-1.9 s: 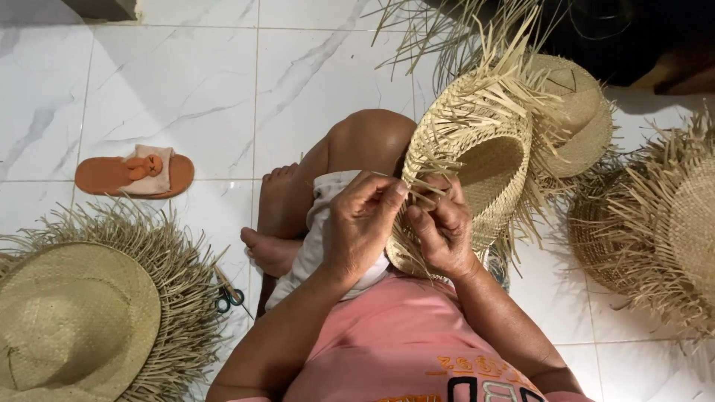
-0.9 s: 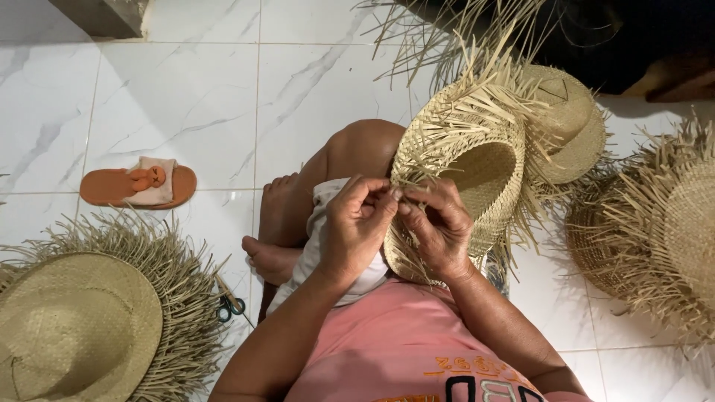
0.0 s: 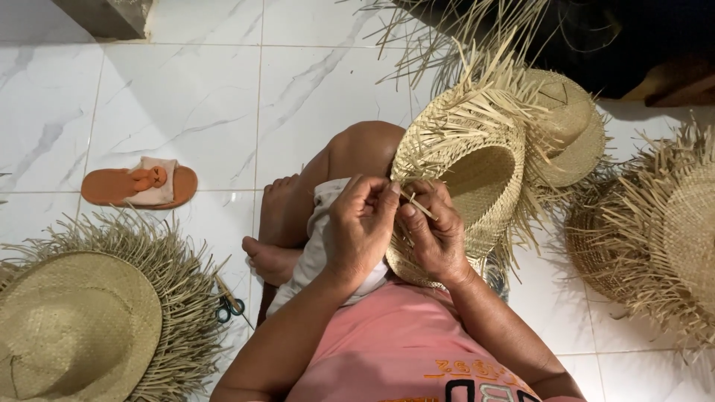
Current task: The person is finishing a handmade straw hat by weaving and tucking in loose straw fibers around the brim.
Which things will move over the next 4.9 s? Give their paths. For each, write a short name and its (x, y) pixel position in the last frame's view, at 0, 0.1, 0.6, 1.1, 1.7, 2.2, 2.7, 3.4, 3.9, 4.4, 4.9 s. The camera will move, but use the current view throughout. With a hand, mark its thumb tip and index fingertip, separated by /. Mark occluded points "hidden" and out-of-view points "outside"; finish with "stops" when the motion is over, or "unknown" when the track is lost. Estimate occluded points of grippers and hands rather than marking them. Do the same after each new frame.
right hand: (401, 207)/(402, 215) (400, 209)/(398, 217) (404, 210)/(402, 199) (408, 206)/(398, 205) (400, 214)/(401, 226) (396, 210)/(399, 194) (398, 206)/(401, 191) (396, 199)/(397, 204) (399, 199)/(404, 191) (401, 198)/(398, 195) (393, 204)/(395, 213)

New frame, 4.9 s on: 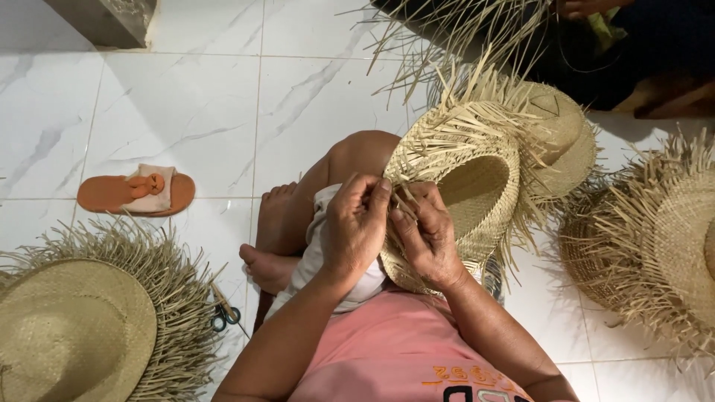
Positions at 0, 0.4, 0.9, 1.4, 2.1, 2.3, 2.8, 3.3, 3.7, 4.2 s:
left hand: (385, 183)/(388, 195) (368, 177)/(384, 199) (386, 195)/(391, 197) (388, 199)/(390, 200) (369, 190)/(377, 209) (386, 197)/(388, 203) (386, 194)/(387, 200) (367, 202)/(379, 203) (385, 243)/(371, 208) (388, 228)/(382, 235)
right hand: (391, 211)/(392, 220) (394, 215)/(401, 212) (393, 217)/(393, 212) (395, 219)/(393, 224) (392, 221)/(401, 211) (389, 220)/(390, 212) (391, 215)/(393, 220) (425, 221)/(402, 226) (416, 219)/(399, 225) (414, 210)/(398, 219)

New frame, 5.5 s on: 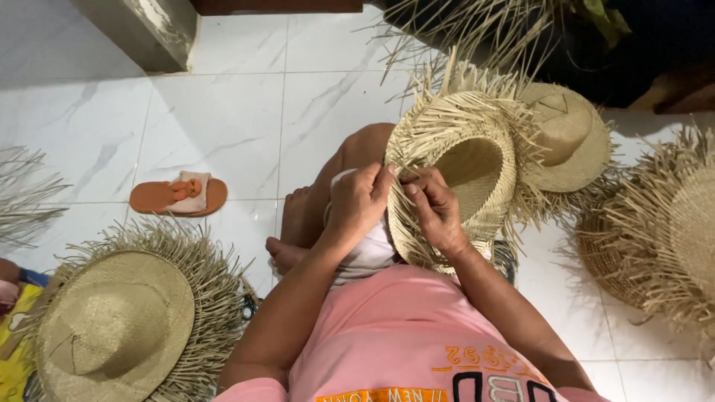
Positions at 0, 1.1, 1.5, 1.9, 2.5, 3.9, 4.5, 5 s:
straw hat with loose brim fibers: (455, 173) (423, 190) (444, 149) (495, 148) (497, 150) (482, 152) (480, 149) (480, 143)
left hand: (391, 169)/(377, 191) (420, 309)/(423, 300) (397, 199)/(410, 197) (450, 203)/(463, 203) (458, 216)/(468, 197) (418, 234)/(422, 224) (422, 218)/(423, 188) (426, 219)/(425, 190)
right hand: (409, 187)/(407, 199) (435, 286)/(430, 263) (428, 227)/(447, 194) (464, 223)/(491, 200) (473, 246)/(479, 240) (448, 223)/(453, 218) (458, 209)/(460, 207) (470, 192)/(473, 189)

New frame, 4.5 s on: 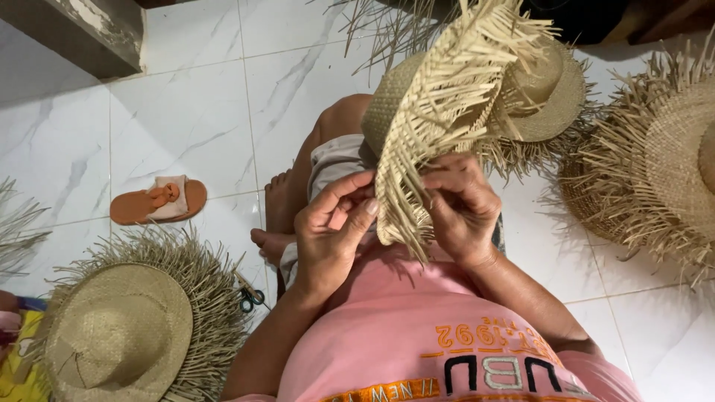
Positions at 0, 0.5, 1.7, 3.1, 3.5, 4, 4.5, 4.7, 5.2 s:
straw hat with loose brim fibers: (430, 121) (426, 114) (426, 111) (444, 119) (437, 114) stops
left hand: (379, 203)/(376, 172) (381, 204)/(377, 174) (386, 207)/(382, 177) (420, 209)/(416, 173) (399, 199)/(389, 162) (401, 203)/(395, 170) (406, 207)/(399, 175) (404, 209)/(400, 177) (404, 196)/(406, 179)
right hand: (422, 186)/(423, 184) (425, 168)/(430, 164) (427, 177)/(437, 175) (473, 172)/(486, 173) (439, 197)/(439, 202) (419, 214)/(427, 200) (418, 210)/(414, 199) (419, 208)/(408, 198) (430, 208)/(422, 203)

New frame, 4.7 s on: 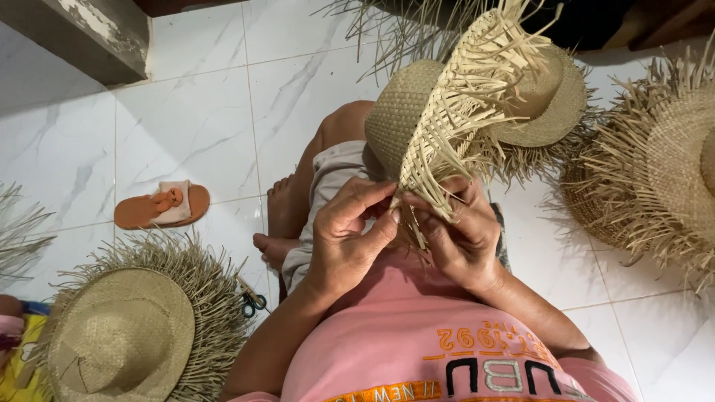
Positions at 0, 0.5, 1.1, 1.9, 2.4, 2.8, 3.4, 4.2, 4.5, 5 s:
straw hat with loose brim fibers: (439, 117) (439, 119) (443, 121) (444, 121) (445, 120) (444, 121) (444, 124) (447, 125) (445, 125) (451, 131)
left hand: (402, 214)/(398, 182) (402, 201)/(404, 185) (401, 198)/(404, 194) (401, 198)/(400, 194) (401, 203)/(399, 193) (403, 205)/(402, 199) (393, 196)/(397, 196) (395, 209)/(398, 195) (398, 201)/(398, 192) (395, 197)/(393, 197)
right hand: (417, 212)/(406, 203) (428, 213)/(420, 208) (414, 225)/(415, 219) (407, 226)/(402, 225) (407, 226)/(417, 215) (410, 230)/(420, 214) (407, 228)/(410, 222) (405, 232)/(416, 221) (404, 231)/(407, 221) (398, 228)/(401, 227)

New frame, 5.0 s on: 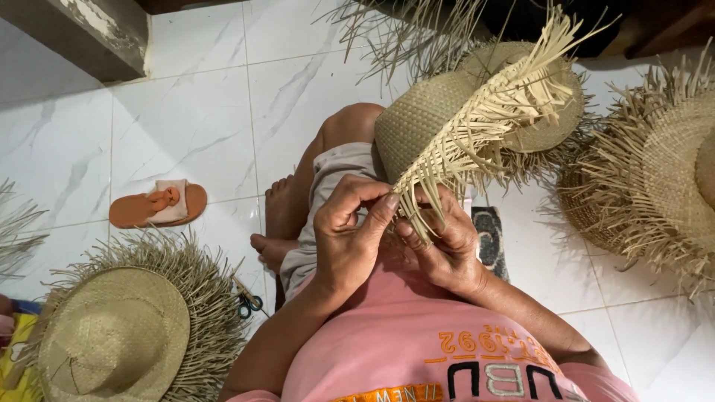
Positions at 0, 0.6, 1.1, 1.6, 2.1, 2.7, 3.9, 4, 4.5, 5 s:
left hand: (399, 196)/(398, 195) (382, 190)/(394, 181) (398, 193)/(398, 185) (393, 189)/(393, 184) (380, 182)/(386, 174) (387, 189)/(392, 178) (393, 190)/(390, 180) (394, 190)/(391, 182) (398, 191)/(391, 192) (375, 177)/(390, 182)
right hand: (401, 227)/(404, 226) (414, 221)/(411, 211) (400, 224)/(400, 214) (400, 230)/(400, 226) (413, 239)/(407, 218) (400, 225)/(405, 210) (402, 227)/(396, 219) (400, 227)/(396, 221) (399, 229)/(395, 229) (400, 221)/(409, 217)

